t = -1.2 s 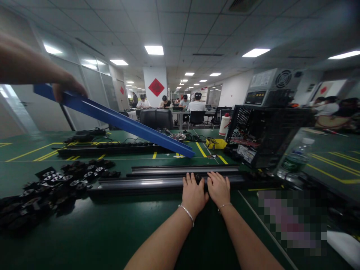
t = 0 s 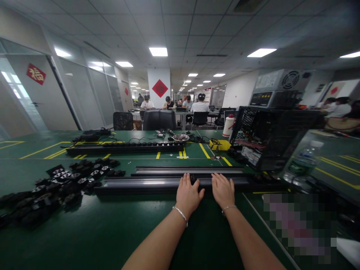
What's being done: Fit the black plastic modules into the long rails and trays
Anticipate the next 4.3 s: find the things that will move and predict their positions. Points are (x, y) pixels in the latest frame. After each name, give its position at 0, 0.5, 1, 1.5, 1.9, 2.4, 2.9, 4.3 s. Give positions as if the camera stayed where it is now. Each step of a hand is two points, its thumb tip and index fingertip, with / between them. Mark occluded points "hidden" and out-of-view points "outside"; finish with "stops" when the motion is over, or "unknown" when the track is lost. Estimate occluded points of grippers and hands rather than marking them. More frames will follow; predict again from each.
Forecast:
black plastic socket module: (193, 178) (187, 179) (182, 179) (177, 179) (173, 179) (168, 179) (164, 179) (162, 178)
left hand: (204, 190)/(198, 180) (196, 189)/(192, 180) (191, 189)/(188, 179) (185, 189)/(182, 179) (181, 188)/(179, 179) (175, 188)/(174, 180) (171, 187)/(171, 180) (168, 185)/(169, 180)

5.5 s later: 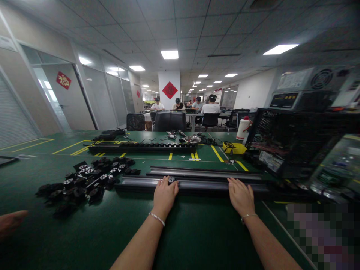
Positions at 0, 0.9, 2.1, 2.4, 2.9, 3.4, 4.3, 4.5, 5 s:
black plastic socket module: (171, 180) (169, 179) (167, 179) (165, 179) (162, 178) (159, 178) (150, 177) stops
left hand: (176, 185)/(177, 181) (173, 184)/(175, 181) (172, 184)/(173, 181) (170, 184)/(172, 180) (167, 182)/(169, 180) (164, 181)/(166, 179) (155, 180)/(157, 178) (153, 180)/(156, 178) (152, 179)/(154, 178)

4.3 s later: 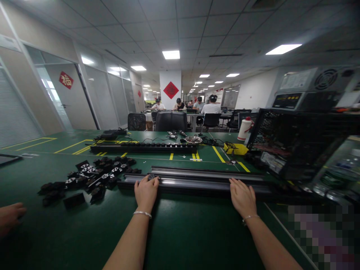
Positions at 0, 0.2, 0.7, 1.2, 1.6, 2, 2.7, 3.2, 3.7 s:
black plastic socket module: (151, 177) (150, 177) (149, 176) (147, 177) (147, 177) (146, 176) (141, 177) (136, 176) (131, 175)
left hand: (156, 180)/(158, 178) (155, 180)/(157, 178) (153, 179)/(155, 177) (151, 178)/(153, 177) (152, 179)/(153, 176) (151, 179)/(152, 175) (146, 178)/(148, 175) (140, 178)/(142, 175) (135, 177)/(137, 174)
right hand: (232, 185)/(229, 180) (232, 185)/(229, 180) (232, 185)/(229, 180) (231, 185)/(229, 180) (220, 189)/(216, 180) (216, 193)/(212, 187) (215, 192)/(212, 189) stops

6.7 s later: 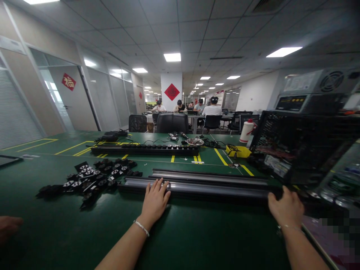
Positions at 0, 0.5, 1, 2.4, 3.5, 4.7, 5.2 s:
black plastic socket module: (278, 194) (280, 194) (280, 193) (271, 193) (256, 192) (242, 190) (237, 190)
right hand: (271, 192)/(285, 188) (276, 193)/(282, 189) (275, 192)/(282, 187) (264, 191)/(269, 188) (250, 190)/(254, 188) (236, 189)/(239, 185) (230, 189)/(235, 185)

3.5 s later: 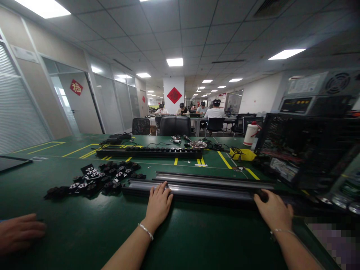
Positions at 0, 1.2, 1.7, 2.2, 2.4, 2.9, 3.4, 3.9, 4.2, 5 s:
black plastic socket module: (263, 196) (247, 194) (242, 194) (234, 193) (232, 192) (225, 192) (219, 192) (214, 191) (212, 191) (208, 191)
right hand: (256, 194)/(260, 192) (241, 193)/(244, 189) (236, 193)/(240, 189) (231, 194)/(233, 188) (230, 194)/(231, 188) (225, 196)/(226, 188) (223, 197)/(221, 190) (221, 198)/(219, 192) (221, 199)/(217, 192) (226, 204)/(213, 190)

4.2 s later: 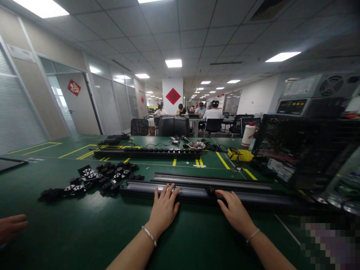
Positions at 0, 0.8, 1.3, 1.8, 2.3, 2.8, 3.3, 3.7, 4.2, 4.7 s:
black plastic socket module: (211, 192) (206, 192) (206, 190) (204, 190) (198, 190) (192, 189) (187, 189) (183, 188) (182, 188) (179, 187)
left hand: (177, 202)/(180, 189) (213, 215)/(214, 195) (218, 212)/(213, 191) (214, 208)/(210, 190) (208, 206)/(204, 190) (202, 204)/(199, 189) (196, 203)/(194, 189) (191, 201)/(190, 189) (189, 201)/(189, 188) unknown
right hand: (220, 200)/(215, 193) (225, 205)/(211, 191) stops

